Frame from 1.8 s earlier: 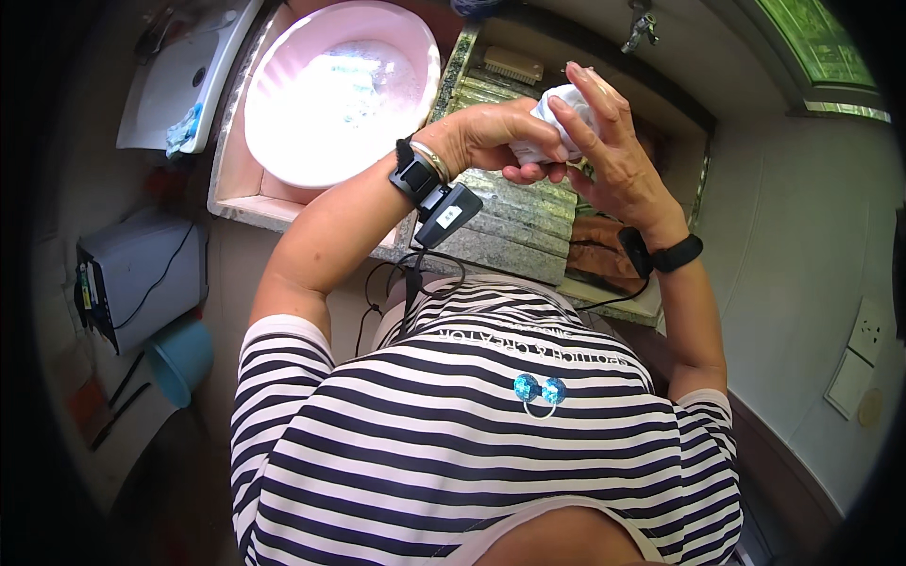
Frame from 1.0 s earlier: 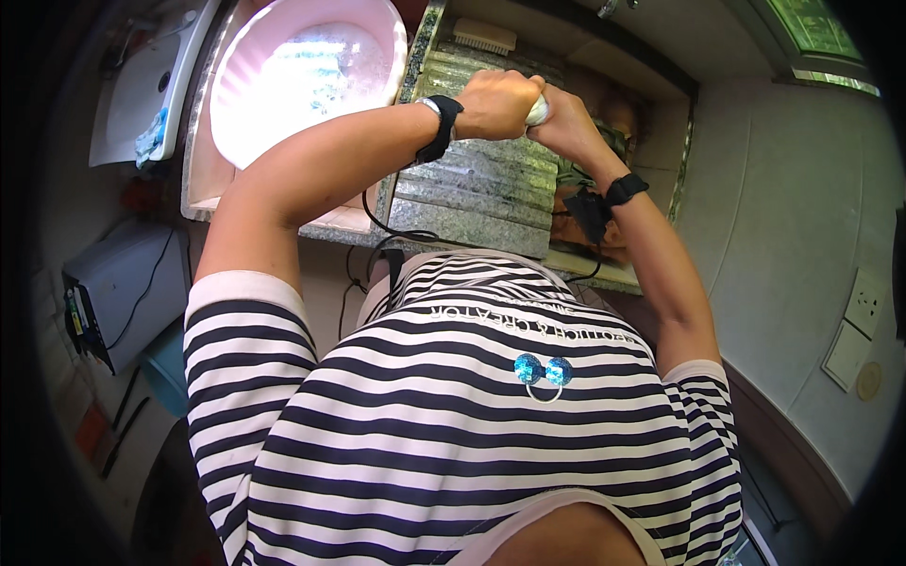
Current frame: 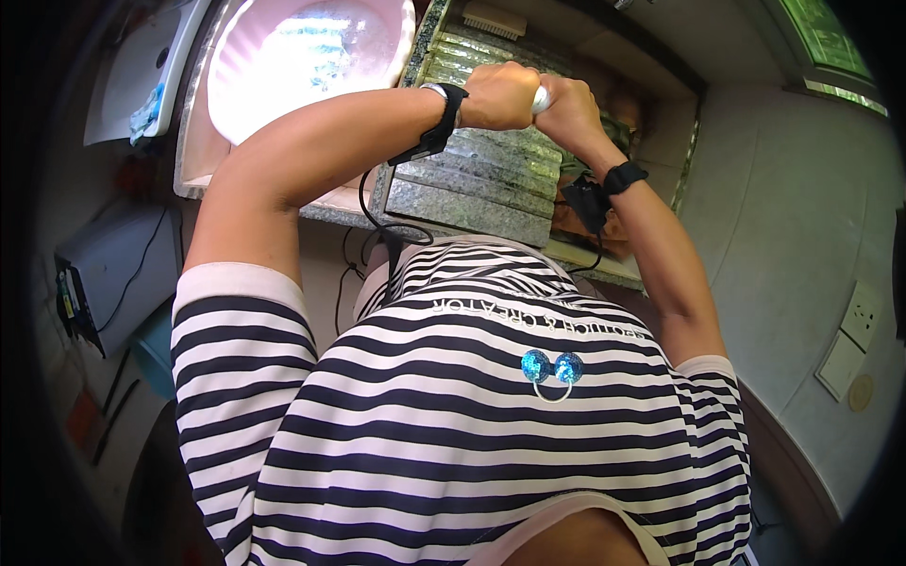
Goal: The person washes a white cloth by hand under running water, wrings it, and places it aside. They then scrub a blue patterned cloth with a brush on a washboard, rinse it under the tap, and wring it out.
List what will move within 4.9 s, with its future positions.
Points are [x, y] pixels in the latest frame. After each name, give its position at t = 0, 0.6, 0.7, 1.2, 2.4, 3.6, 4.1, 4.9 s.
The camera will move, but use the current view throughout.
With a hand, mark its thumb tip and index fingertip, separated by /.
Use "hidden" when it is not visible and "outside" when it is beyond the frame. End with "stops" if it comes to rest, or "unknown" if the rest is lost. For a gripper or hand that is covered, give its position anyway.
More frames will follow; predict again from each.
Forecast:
white cloth: [541, 99] [526, 121] [530, 119] [552, 104] [635, 146] [641, 181] [528, 161] [144, 84]
left hand: [522, 111]/[522, 100] [513, 144]/[515, 110] [532, 144]/[507, 134] [504, 36]/[520, 41] [623, 94]/[611, 112] [518, 95]/[523, 111] [516, 130]/[531, 122] [153, 107]/[148, 89]
right hand: [526, 107]/[529, 92] [536, 138]/[541, 119] [557, 141]/[561, 133] [616, 184]/[625, 168] [678, 143]/[676, 143] [671, 148]/[651, 148] [494, 210]/[520, 153] [332, 174]/[319, 149]

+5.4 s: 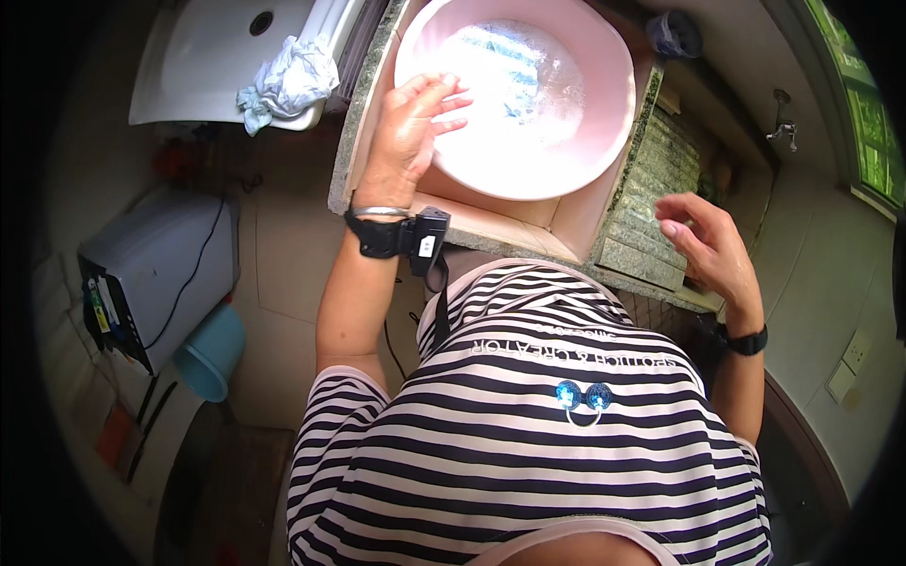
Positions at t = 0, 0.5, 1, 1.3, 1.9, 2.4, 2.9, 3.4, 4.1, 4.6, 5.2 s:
blue patterned cloth: [507, 68] [495, 76] [494, 107] [511, 122] [524, 116] [511, 122] [482, 117] [540, 84] [550, 108] [674, 103] [778, 193]
left hand: [449, 78]/[461, 77] [498, 115]/[491, 118] [491, 101]/[498, 98] [491, 102]/[507, 113] [493, 105]/[504, 123] [498, 96]/[506, 101] [487, 104]/[499, 110] [477, 119]/[474, 121] [506, 102]/[513, 103] [651, 21]/[655, 15] [764, 151]/[773, 163]
right hand: [664, 227]/[660, 208] [521, 86]/[515, 60] [498, 93]/[509, 101] [519, 110]/[517, 106] [545, 107]/[551, 107] [527, 93]/[532, 103] [489, 106]/[494, 107] [581, 83]/[584, 83] [587, 108]/[576, 95] [757, 148]/[751, 147] [795, 223]/[792, 220]

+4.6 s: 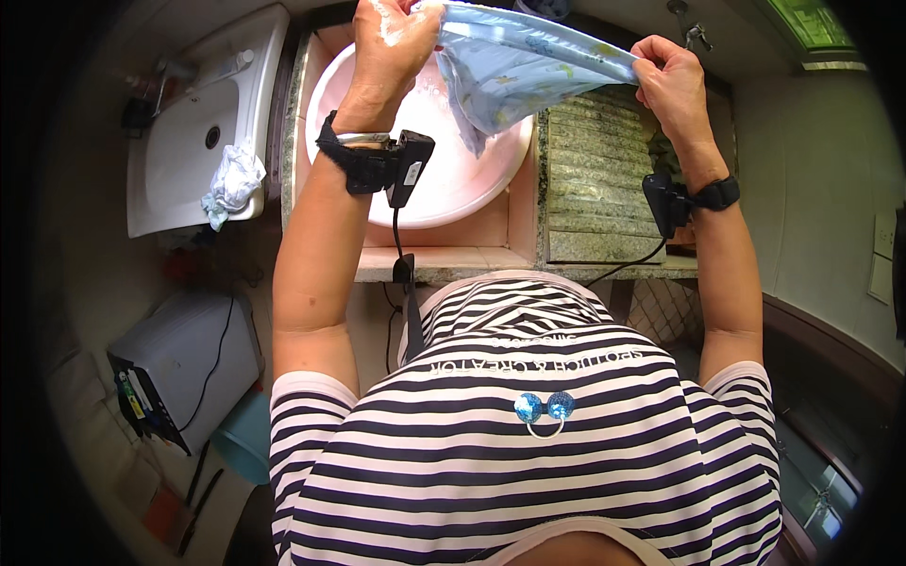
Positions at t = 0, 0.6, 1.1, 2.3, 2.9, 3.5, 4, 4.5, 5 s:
blue patterned cloth: [512, 64] [695, 96] [614, 161] [585, 192] [587, 192] [586, 190] [589, 183] [597, 180] [594, 166]
cream scrub brush: hidden [579, 75] [579, 75] [615, 114] [598, 146] [609, 158] [619, 125] [622, 111] [640, 102]
left hand: [437, 7]/[444, 0] [646, 58]/[665, 64] [605, 210]/[614, 193] [566, 275]/[580, 271] [569, 268]/[575, 272] [555, 272]/[567, 271] [559, 272]/[571, 272] [600, 216]/[593, 213] [573, 200]/[570, 206]
right hand: [635, 58]/[630, 61] [737, 120]/[732, 119] [614, 107]/[612, 98] [609, 146]/[601, 116] [596, 179]/[580, 144] [606, 186]/[594, 150] [612, 154]/[607, 118] [613, 132]/[616, 115] [621, 116]/[623, 103]

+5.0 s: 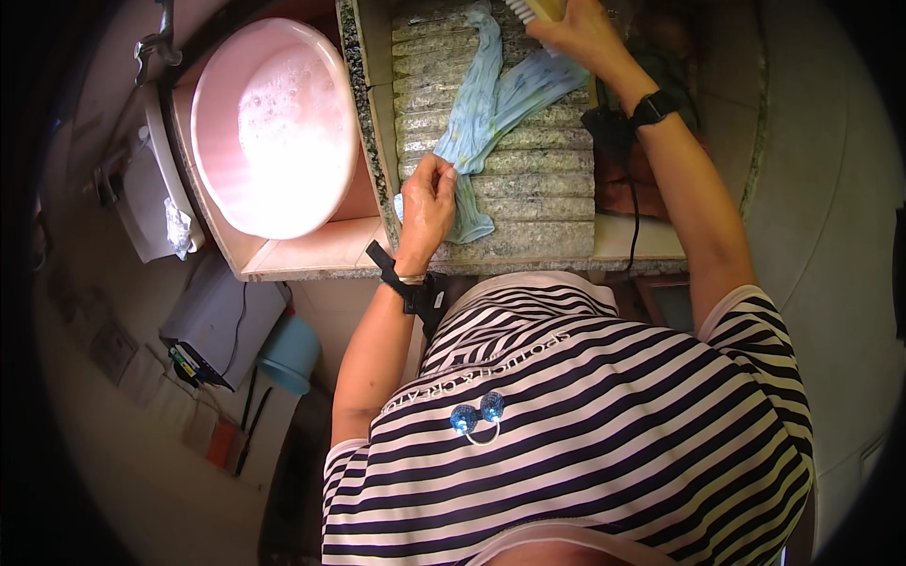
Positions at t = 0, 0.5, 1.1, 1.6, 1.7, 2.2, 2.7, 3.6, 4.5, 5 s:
blue patterned cloth: [481, 120] [474, 139] [476, 150] [488, 155] [488, 147] [487, 136] [483, 144] [477, 135] [513, 156] [494, 102]
cream scrub brush: [538, 10] [540, 63] [488, 163] [535, 95] [536, 88] [507, 173] [520, 159] [500, 14] [644, 64] [611, 76]
left hand: [454, 171]/[450, 180] [469, 245]/[474, 218] [443, 250]/[454, 248] [448, 256]/[465, 251] [447, 253]/[463, 249] [448, 248]/[462, 245] [442, 251]/[455, 249] [447, 267]/[449, 266] [502, 161]/[489, 135] [459, 182]/[448, 170]
right hand: [524, 33]/[543, 6] [552, 85]/[564, 59] [499, 182]/[468, 136] [550, 117]/[521, 74] [542, 113]/[524, 66] [529, 192]/[487, 162] [551, 174]/[500, 153] [505, 47]/[476, 8] [635, 55]/[646, 30] [600, 72]/[622, 54]

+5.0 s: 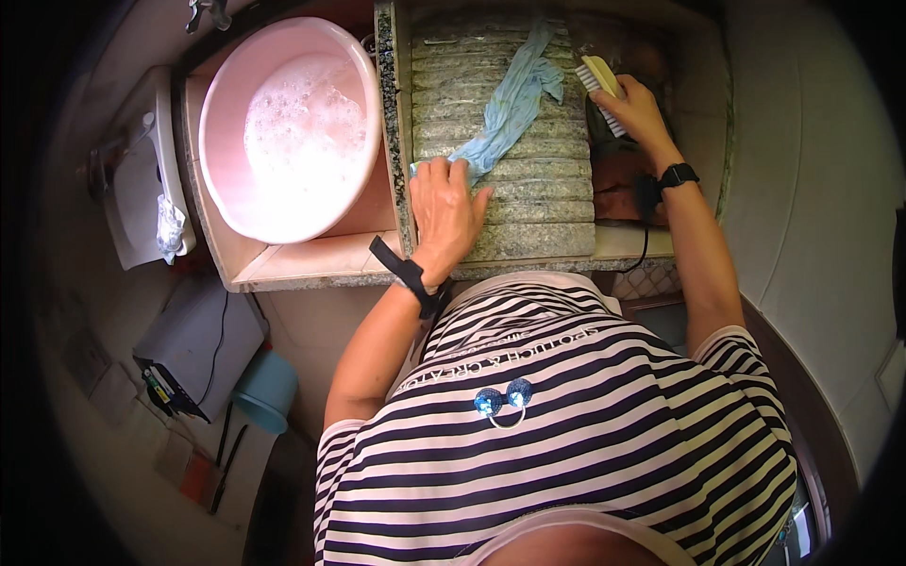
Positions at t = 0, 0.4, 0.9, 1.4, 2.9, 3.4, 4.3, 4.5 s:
blue patterned cloth: [507, 113] [490, 140] [498, 149] [487, 155] [500, 124] [480, 152] [479, 144] [478, 139]
cream scrub brush: [603, 93] [508, 63] [494, 99] [460, 114] [463, 71] [506, 22] [512, 53] [490, 164]
left hand: [472, 186]/[463, 174] [492, 200]/[494, 199] [498, 198]/[491, 158] [509, 207]/[453, 142] [506, 218]/[521, 189] [470, 244]/[459, 251] [467, 235]/[458, 234] [463, 236]/[459, 232]
right hand: [592, 91]/[608, 78] [492, 63]/[501, 64] [486, 105]/[501, 87] [456, 116]/[470, 101] [475, 94]/[443, 68] [503, 49]/[496, 16] [505, 80]/[498, 42] [505, 168]/[464, 138]

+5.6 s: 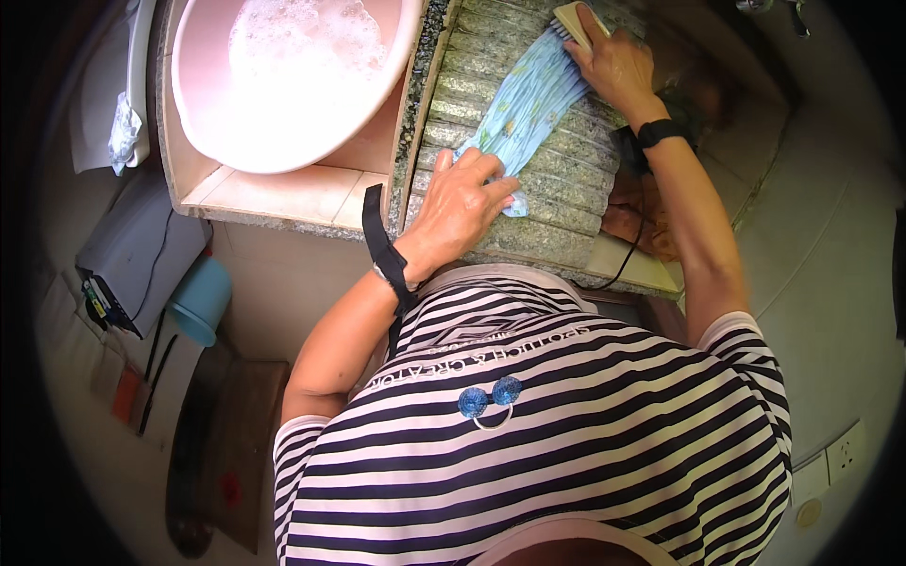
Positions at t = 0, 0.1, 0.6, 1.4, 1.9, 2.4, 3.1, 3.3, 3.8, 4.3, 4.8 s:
blue patterned cloth: [529, 108] [521, 109] [537, 96] [545, 84] [526, 109] [532, 100] [542, 82] [532, 105] [543, 93] [558, 87] [551, 89]
cream scrub brush: [578, 28] [533, 64] [520, 141] [482, 130] [521, 45] [594, 26] [505, 124] [529, 43] [621, 41] [576, 152] [572, 135]
left hand: [499, 208]/[506, 194] [501, 204]/[514, 186] [490, 216]/[516, 196] [487, 219]/[514, 199] [489, 218]/[516, 201] [485, 220]/[515, 202] [487, 222]/[515, 203] [488, 218]/[515, 199] [503, 180]/[524, 161] [533, 91]/[529, 84] [511, 65]/[506, 57]
right hand: [565, 55]/[571, 13] [537, 93]/[534, 43] [534, 148]/[512, 103] [493, 133]/[481, 81] [521, 76]/[528, 22] [573, 56]/[589, 12] [518, 146]/[491, 97] [524, 78]/[520, 27] [606, 44]/[631, 40] [585, 177]/[590, 140] [586, 162]/[587, 124]

